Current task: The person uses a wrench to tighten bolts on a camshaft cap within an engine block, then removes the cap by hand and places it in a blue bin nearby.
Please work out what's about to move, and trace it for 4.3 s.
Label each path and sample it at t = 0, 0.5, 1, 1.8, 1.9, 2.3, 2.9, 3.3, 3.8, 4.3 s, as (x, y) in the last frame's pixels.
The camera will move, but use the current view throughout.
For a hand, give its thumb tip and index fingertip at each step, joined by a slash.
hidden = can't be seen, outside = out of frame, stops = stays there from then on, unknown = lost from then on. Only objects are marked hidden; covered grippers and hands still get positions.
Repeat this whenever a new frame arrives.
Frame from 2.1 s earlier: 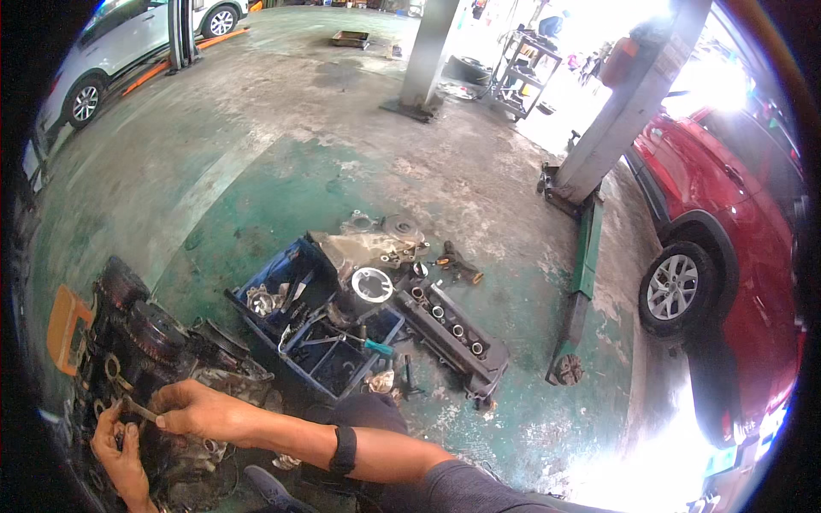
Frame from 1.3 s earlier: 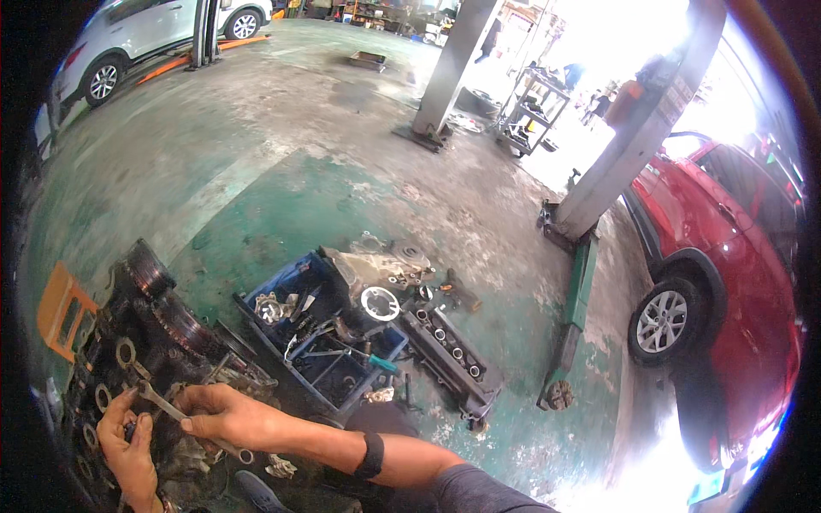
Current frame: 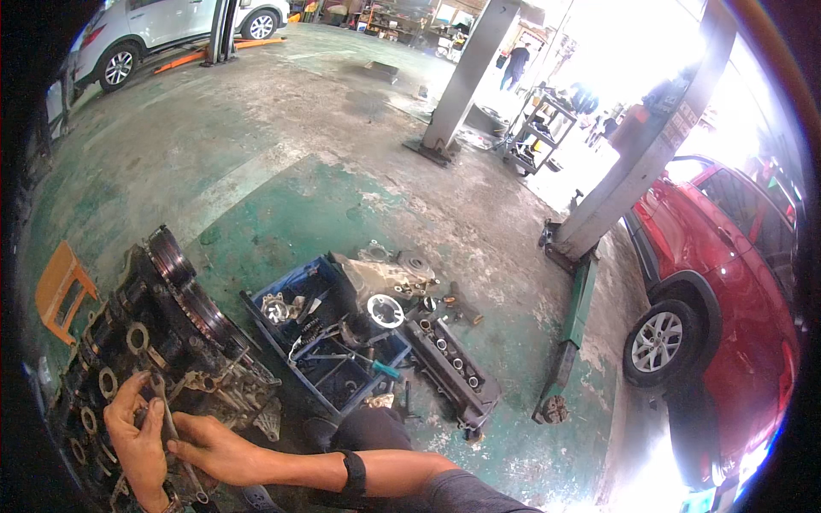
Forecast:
silver combination wrench: (173, 436) (173, 438) (190, 426) (209, 408) (208, 412) (202, 425) (186, 436) stops
right hand: (172, 442)/(182, 440) (170, 436)/(178, 433) (183, 439)/(185, 432) (206, 413)/(198, 401) (204, 418)/(197, 405) (201, 441)/(196, 428) (183, 443)/(181, 429) (174, 444)/(178, 435) (179, 439)/(191, 435) (172, 435)/(180, 433)

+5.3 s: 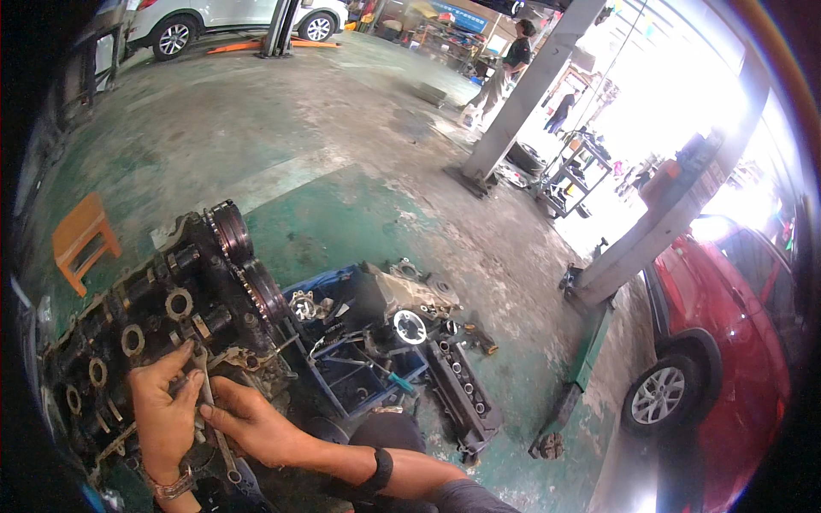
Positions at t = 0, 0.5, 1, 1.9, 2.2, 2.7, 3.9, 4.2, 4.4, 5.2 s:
silver combination wrench: (212, 410) (245, 384) (225, 402) (211, 412) (203, 411) (197, 407) (222, 417) stops
right hand: (199, 421)/(202, 408) (238, 376)/(232, 374) (217, 402)/(214, 390) (205, 408)/(213, 399) (198, 407)/(204, 397) (193, 398)/(198, 387) (214, 412)/(210, 396) stops

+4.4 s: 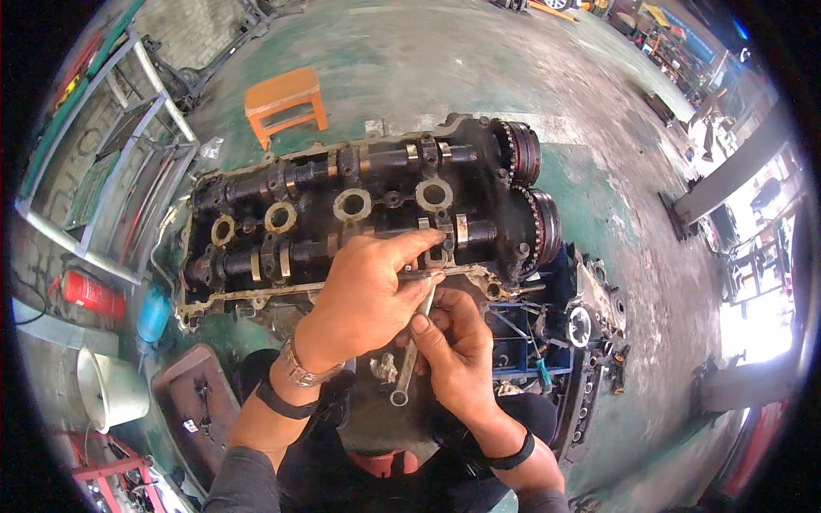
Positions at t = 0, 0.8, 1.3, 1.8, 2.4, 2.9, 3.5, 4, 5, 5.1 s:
right hand: (417, 317)/(420, 294) (419, 316)/(421, 296) (420, 317)/(424, 296) (420, 316)/(426, 295) (416, 306)/(424, 290) (414, 299)/(418, 286) (416, 329)/(418, 303) (411, 315)/(413, 302) (413, 305)/(412, 302) (414, 306)/(413, 301)

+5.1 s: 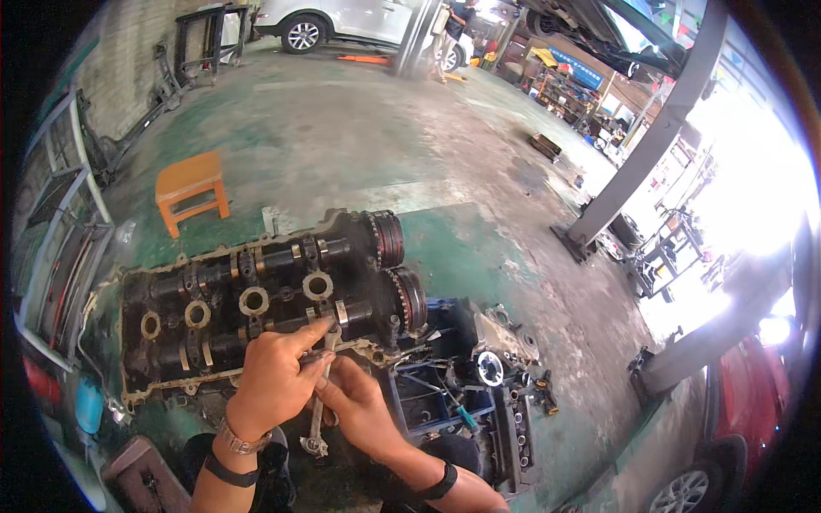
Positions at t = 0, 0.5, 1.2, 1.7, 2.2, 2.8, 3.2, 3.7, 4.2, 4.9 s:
silver combination wrench: (319, 389) (368, 378) (394, 339) (395, 328) (392, 333) (246, 427) (279, 455) (303, 443) (292, 451) (286, 361)
left hand: (329, 355)/(326, 323) (330, 354)/(326, 322) (328, 354)/(320, 319) (324, 354)/(323, 320) (311, 350)/(311, 313) (297, 347)/(303, 310) (295, 338)/(294, 300) (310, 355)/(311, 316) (299, 347)/(298, 305) (308, 359)/(303, 322)
right hand: (318, 379)/(317, 375) (381, 375)/(365, 349) (441, 333)/(402, 328) (423, 328)/(408, 318) (423, 327)/(399, 323) (301, 442)/(310, 425) (283, 480)/(286, 469) (315, 511)/(321, 492) (307, 495)/(316, 473) (300, 405)/(309, 389)

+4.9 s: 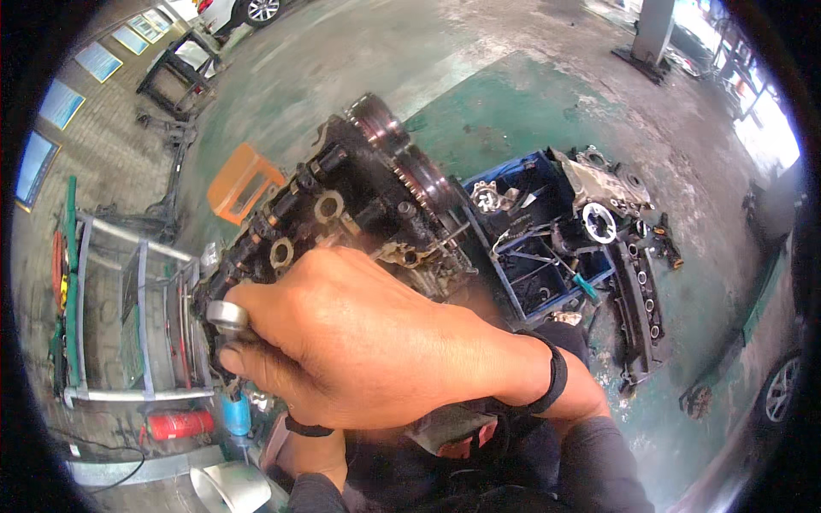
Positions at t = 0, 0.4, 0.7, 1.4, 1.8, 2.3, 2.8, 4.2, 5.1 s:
silver combination wrench: (231, 323) (245, 311) (359, 235) (432, 274) (418, 289) (402, 297) stops
left hand: (347, 288)/(327, 253) (349, 287)/(330, 249) (352, 277)/(335, 239) (363, 274)/(342, 237) (364, 275)/(345, 239) stops
right hand: (250, 365)/(280, 340) (258, 336)/(293, 323) (364, 205)/(374, 224) (460, 289)/(455, 277) (433, 324)/(435, 305) (414, 337)/(408, 316) (408, 329)/(407, 309) (407, 325)/(406, 303) (398, 344)/(399, 310)

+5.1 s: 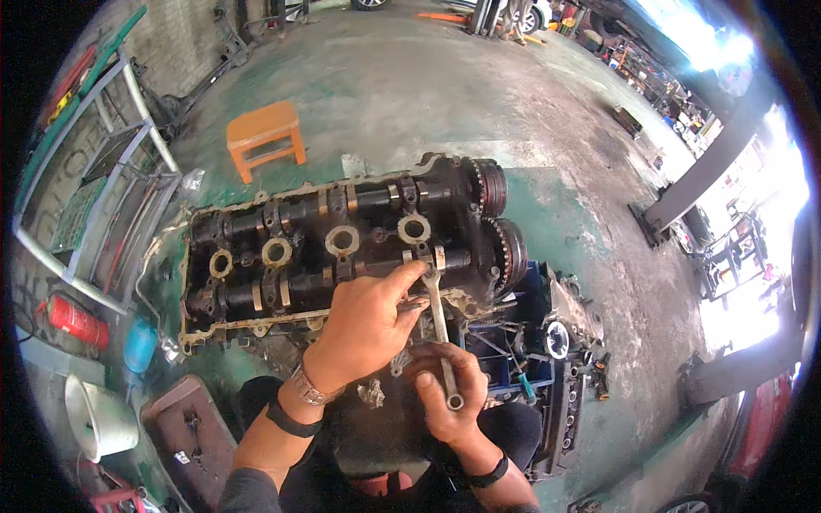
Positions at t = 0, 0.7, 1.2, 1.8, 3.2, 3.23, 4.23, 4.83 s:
silver combination wrench: (441, 333) (466, 321) (464, 327) (462, 326) (467, 317) (467, 317) (458, 318) (441, 337)
left hand: (422, 306)/(423, 269) (420, 307)/(421, 272) (421, 309)/(426, 268) (422, 308)/(425, 269) (397, 301)/(402, 262) (397, 301)/(402, 263) (393, 298)/(401, 258) (390, 300)/(403, 259)
right hand: (422, 373)/(434, 345) (480, 338)/(474, 325) (473, 343)/(467, 330) (467, 345)/(464, 330) (479, 330)/(464, 316) (481, 330)/(465, 316) (465, 332)/(455, 313) (423, 364)/(434, 339)

